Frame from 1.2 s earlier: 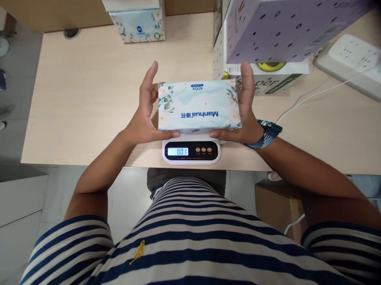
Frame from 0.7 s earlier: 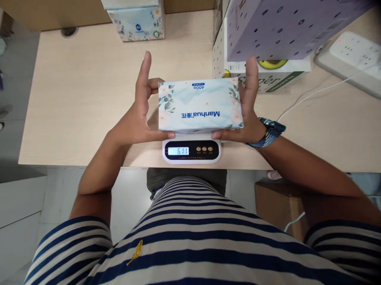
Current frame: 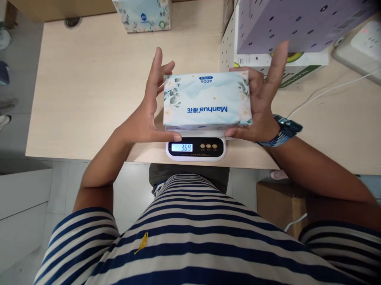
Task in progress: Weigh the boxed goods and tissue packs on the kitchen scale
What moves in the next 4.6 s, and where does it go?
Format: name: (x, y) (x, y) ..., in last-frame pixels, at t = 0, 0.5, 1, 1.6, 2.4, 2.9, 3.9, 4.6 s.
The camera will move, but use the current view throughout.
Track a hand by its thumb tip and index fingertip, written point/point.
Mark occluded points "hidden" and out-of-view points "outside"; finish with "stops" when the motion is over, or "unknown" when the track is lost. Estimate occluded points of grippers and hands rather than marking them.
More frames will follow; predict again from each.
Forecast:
light blue floral Manhua tissue pack: (207, 101) (206, 101) (205, 103) (205, 104) (202, 106) (201, 105) hidden (107, 39)
left hand: (172, 141)/(158, 55) (172, 148)/(161, 52) (172, 139)/(159, 52) (171, 149)/(163, 56) (181, 140)/(171, 49) (181, 139)/(168, 52) (163, 125)/(109, 16) (132, 74)/(118, 28)
right hand: (225, 150)/(271, 53) (227, 154)/(274, 56) (229, 153)/(278, 55) (227, 150)/(262, 61) (226, 144)/(259, 57) (226, 144)/(258, 59) (200, 119)/(243, 15) (168, 97)/(162, 70)

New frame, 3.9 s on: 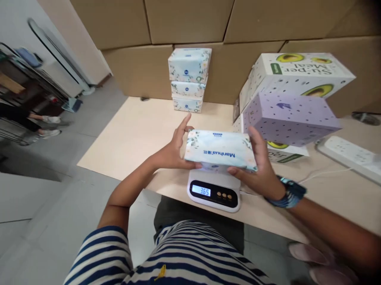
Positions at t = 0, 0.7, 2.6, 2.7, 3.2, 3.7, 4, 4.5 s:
light blue floral Manhua tissue pack: (220, 150) (177, 116) (228, 114) (228, 114) (228, 114) (196, 106) (191, 106) (186, 113)
left hand: (196, 165)/(183, 110) (175, 128)/(176, 107) (342, 173)/(372, 122) (312, 130)/(321, 89) (221, 109)/(210, 96) (205, 105)/(198, 98) (203, 101)/(196, 98) (220, 98)/(214, 89)
right hand: (222, 168)/(249, 124) (198, 147)/(197, 131) (246, 150)/(242, 128) (246, 148)/(246, 127) (312, 133)/(375, 113) (313, 135)/(375, 115) (308, 135)/(377, 115) (319, 130)/(373, 115)

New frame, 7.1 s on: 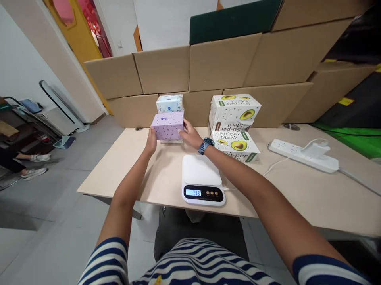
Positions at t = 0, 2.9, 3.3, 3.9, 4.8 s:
purple dotted box: (168, 126) (175, 123) stops
white Super Meal avocado box: (235, 146) (204, 164) (208, 160) stops
left hand: (152, 122)/(159, 122) (176, 145)/(186, 143) (167, 144)/(178, 138) (164, 143)/(177, 137) (167, 142)/(175, 135)
right hand: (175, 130)/(179, 115) (228, 156)/(225, 155) (240, 151)/(234, 150) (251, 150)/(238, 144) (247, 152)/(230, 143)

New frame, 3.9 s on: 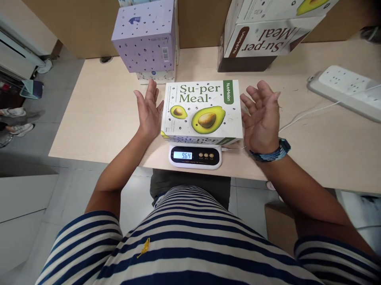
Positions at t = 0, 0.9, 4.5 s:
white Super Meal avocado box: (202, 112) (202, 112) (142, 62)
left hand: (130, 89)/(154, 73) (133, 86)/(150, 71) (100, 65)/(91, 67)
right hand: (277, 94)/(254, 81) (272, 98)/(244, 80) (186, 21)/(191, 19)

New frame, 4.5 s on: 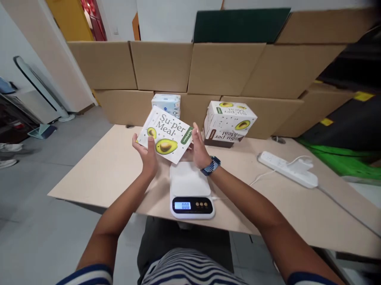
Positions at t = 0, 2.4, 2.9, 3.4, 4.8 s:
purple dotted box: hidden (163, 153) (165, 126) (165, 125) (168, 124)
white Super Meal avocado box: (166, 135) (227, 158) (225, 157) (221, 160) (199, 169)
left hand: (149, 136)/(135, 133) (167, 162)/(160, 138) (164, 138)/(160, 113) (162, 130)/(165, 116) (171, 163)/(177, 154)
right hand: (194, 128)/(193, 122) (242, 151)/(237, 150) (241, 151)/(234, 149) (235, 152)/(225, 150) (230, 160)/(215, 143)

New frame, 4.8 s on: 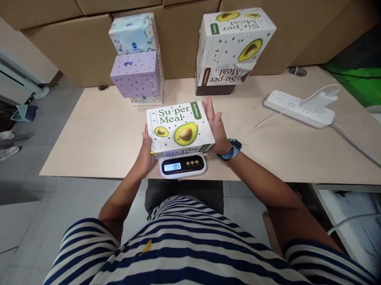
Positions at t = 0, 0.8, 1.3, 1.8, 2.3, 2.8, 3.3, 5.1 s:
white Super Meal avocado box: (180, 129) (183, 128) (183, 128) (208, 126) (184, 126) (182, 131) (190, 131) (138, 117)
left hand: (143, 128)/(156, 115) (123, 139)/(136, 125) (143, 130)/(169, 125) (168, 131)/(186, 121) (145, 136)/(166, 125) (150, 134)/(168, 126) (156, 142)/(166, 129) (122, 112)/(127, 115)
right hand: (218, 110)/(202, 91) (232, 108)/(216, 98) unknown

